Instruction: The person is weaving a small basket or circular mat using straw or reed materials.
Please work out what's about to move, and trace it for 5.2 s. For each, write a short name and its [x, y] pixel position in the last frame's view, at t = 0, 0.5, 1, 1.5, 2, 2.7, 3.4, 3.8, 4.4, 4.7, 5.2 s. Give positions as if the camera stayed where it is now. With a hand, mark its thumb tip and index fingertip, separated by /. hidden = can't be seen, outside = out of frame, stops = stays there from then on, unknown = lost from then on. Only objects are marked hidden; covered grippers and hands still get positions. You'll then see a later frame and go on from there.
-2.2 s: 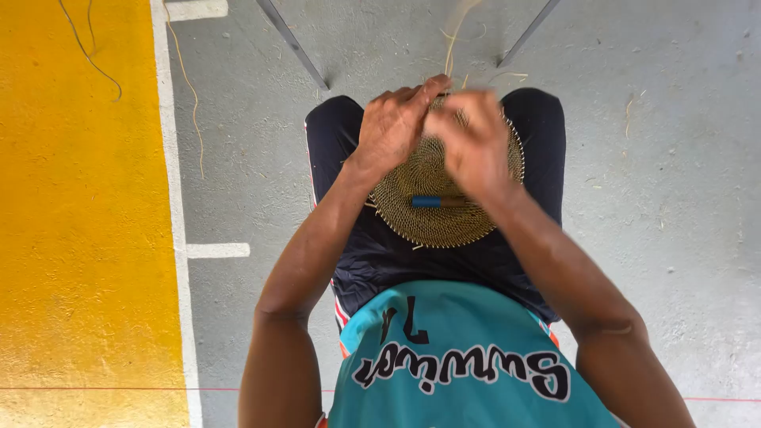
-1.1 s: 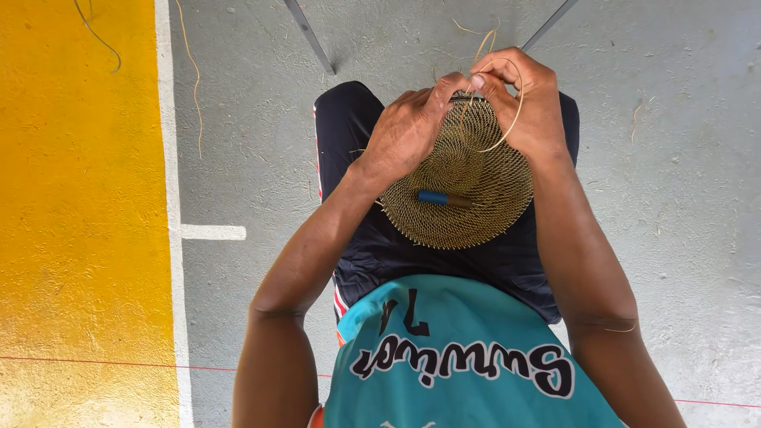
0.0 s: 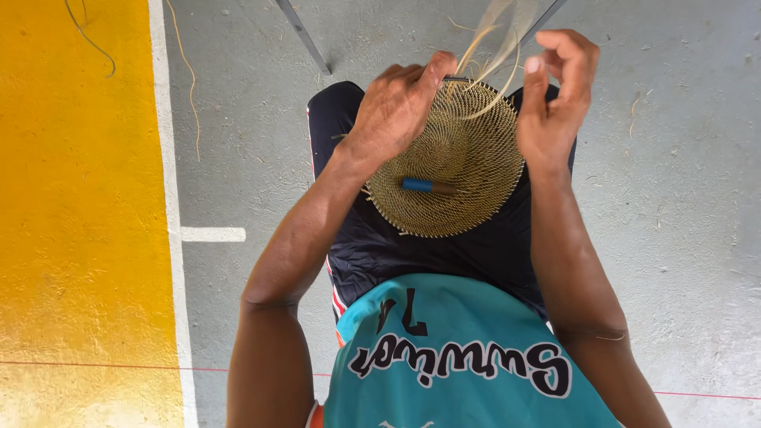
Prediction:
round woven basket: [444, 158] [452, 168] [447, 172] [447, 169] [445, 170] [443, 175] [451, 170] stops
thin weaving reed strand: [505, 48] [526, 58] [520, 63] [521, 60] [524, 56] [503, 65] [451, 33] [425, 59] [528, 62] [525, 54] [462, 28]
left hand: [430, 77]/[446, 67] [449, 107]/[425, 102] [447, 107]/[442, 97] [455, 108]/[446, 85] [447, 105]/[455, 96] [444, 104]/[469, 83] [446, 110]/[466, 75] [445, 100]/[465, 79] [434, 104]/[454, 79] [434, 100]/[455, 76] [431, 93]/[453, 75]
right hand: [533, 58]/[540, 39] [479, 110]/[502, 104] [473, 108]/[492, 109] [472, 107]/[499, 109] [485, 100]/[490, 99] [466, 106]/[481, 94] [435, 144]/[435, 138] [442, 121]/[449, 113] [462, 132]/[478, 104] [454, 100]/[458, 97] [473, 96]/[470, 87]

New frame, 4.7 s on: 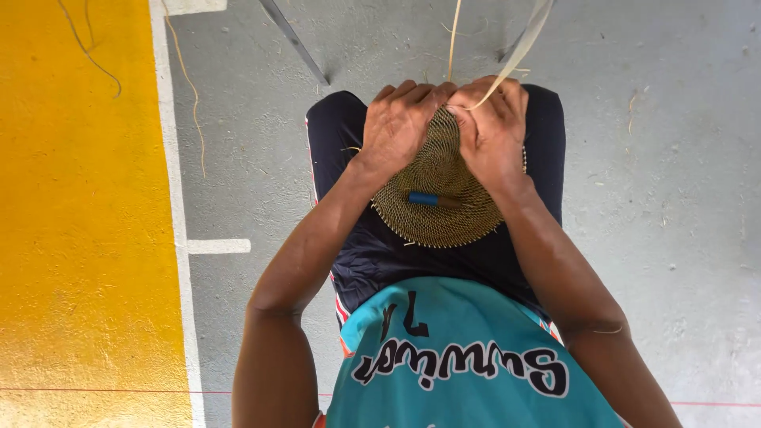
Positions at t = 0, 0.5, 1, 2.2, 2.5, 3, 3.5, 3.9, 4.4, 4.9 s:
thin weaving reed strand: [514, 59] [453, 37] [425, 146] [500, 99] [491, 76] [474, 63] [467, 57] [412, 70] [448, 45] [549, 82]
left hand: [429, 106]/[448, 82] [426, 100]/[446, 82] [429, 98]/[447, 77] [427, 104]/[443, 82] [427, 106]/[443, 83] [434, 98]/[442, 85] [434, 98]/[430, 90] [435, 98]/[425, 96] [430, 96]/[423, 97] [439, 124]/[429, 104]
right hand: [448, 105]/[452, 102] [466, 101]/[463, 92] [396, 266]/[391, 268] [453, 79]/[455, 77] [450, 87]/[453, 93] [446, 88]/[451, 88] [443, 135]/[437, 137] [432, 145]/[428, 139] [467, 137]/[472, 113] [467, 118]/[477, 108]

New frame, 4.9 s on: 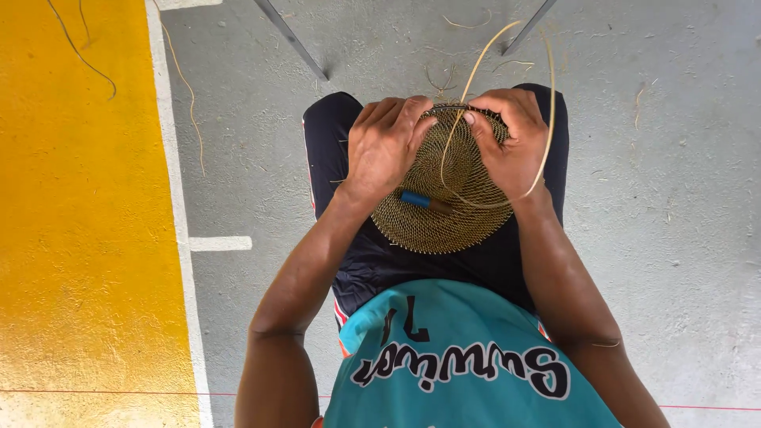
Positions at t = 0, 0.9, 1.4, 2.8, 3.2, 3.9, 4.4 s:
thin weaving reed strand: [549, 77] [483, 44] [488, 40] [513, 120] [514, 106] [491, 99] [501, 100]
left hand: [435, 122]/[425, 101] [433, 110]/[434, 104] [425, 107]/[455, 88] [421, 126]/[436, 95] [423, 128]/[437, 95] [432, 122]/[437, 100] [431, 116]/[432, 99]
right hand: [465, 115]/[475, 105] [453, 121]/[467, 113] [464, 66]/[470, 64] [462, 93]/[461, 95] [454, 99]/[459, 102] [448, 103]/[457, 100] [462, 84]/[468, 83]

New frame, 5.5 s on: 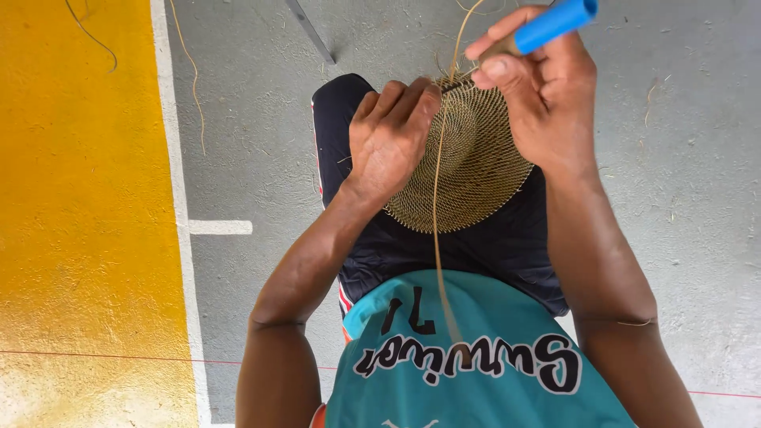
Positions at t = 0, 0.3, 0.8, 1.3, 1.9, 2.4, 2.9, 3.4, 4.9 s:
round woven basket: [455, 157] [461, 171] [460, 175] [457, 175] [459, 176] [459, 171] [454, 172] [455, 172] [459, 159]
blue-handled awl: [531, 36] [509, 44] [505, 41] [504, 44] [484, 41] [480, 33] [491, 34] [506, 27] [462, 172]
thin weaving reed strand: [435, 208] [450, 232] [451, 236] [444, 236] [453, 236] [461, 230] [449, 228] [450, 229] [436, 169]
left hand: [427, 104]/[431, 89] [435, 130]/[438, 111] [438, 135]/[439, 117] [438, 134]/[440, 117] [441, 131]/[440, 117] [443, 119]/[441, 106] [440, 118]/[436, 105] [440, 120]/[439, 109] [438, 78]/[446, 72]
right hand: [489, 54]/[500, 32] [484, 69]/[488, 68] [476, 66]/[484, 63] [475, 69]/[482, 67] [456, 69]/[468, 71] [453, 60]/[467, 64] [462, 57]/[473, 63] [477, 41]/[489, 49] [462, 191]/[485, 171]

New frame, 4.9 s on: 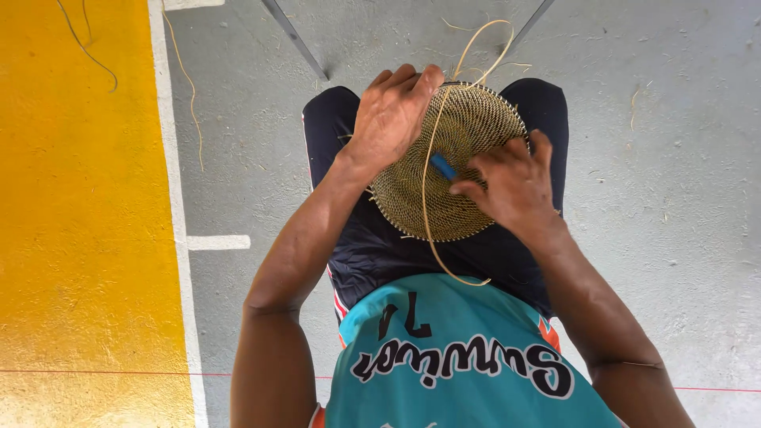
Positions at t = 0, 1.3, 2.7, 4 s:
round woven basket: [447, 162] [443, 163] [442, 164] [438, 125]
blue-handled awl: [452, 176] [443, 122] stops
thin weaving reed strand: [426, 172] [430, 170] [355, 148] [518, 108]
left hand: [425, 86]/[431, 80] [439, 94]/[456, 79] [433, 84]/[455, 49] [498, 192]/[490, 175]
right hand: [452, 194]/[474, 174] [458, 55]/[466, 57] [495, 113]/[515, 76] [460, 225]/[480, 191]

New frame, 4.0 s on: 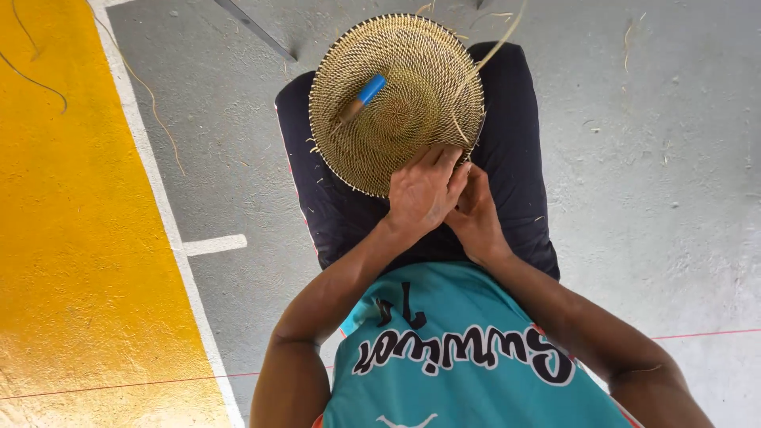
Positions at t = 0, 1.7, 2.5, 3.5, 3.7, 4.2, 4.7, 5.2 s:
small wooden-handled knife: hidden hidden [474, 162] [473, 161] [474, 161] [477, 157] [478, 153] [604, 74]
thin weaving reed strand: [473, 74] [441, 59] [429, 74] [421, 78] [421, 78] [422, 77] [420, 75] [429, 75]
left hand: [467, 165]/[458, 149] [457, 173]/[451, 142] [455, 169]/[448, 144] [453, 170]/[445, 147] stops

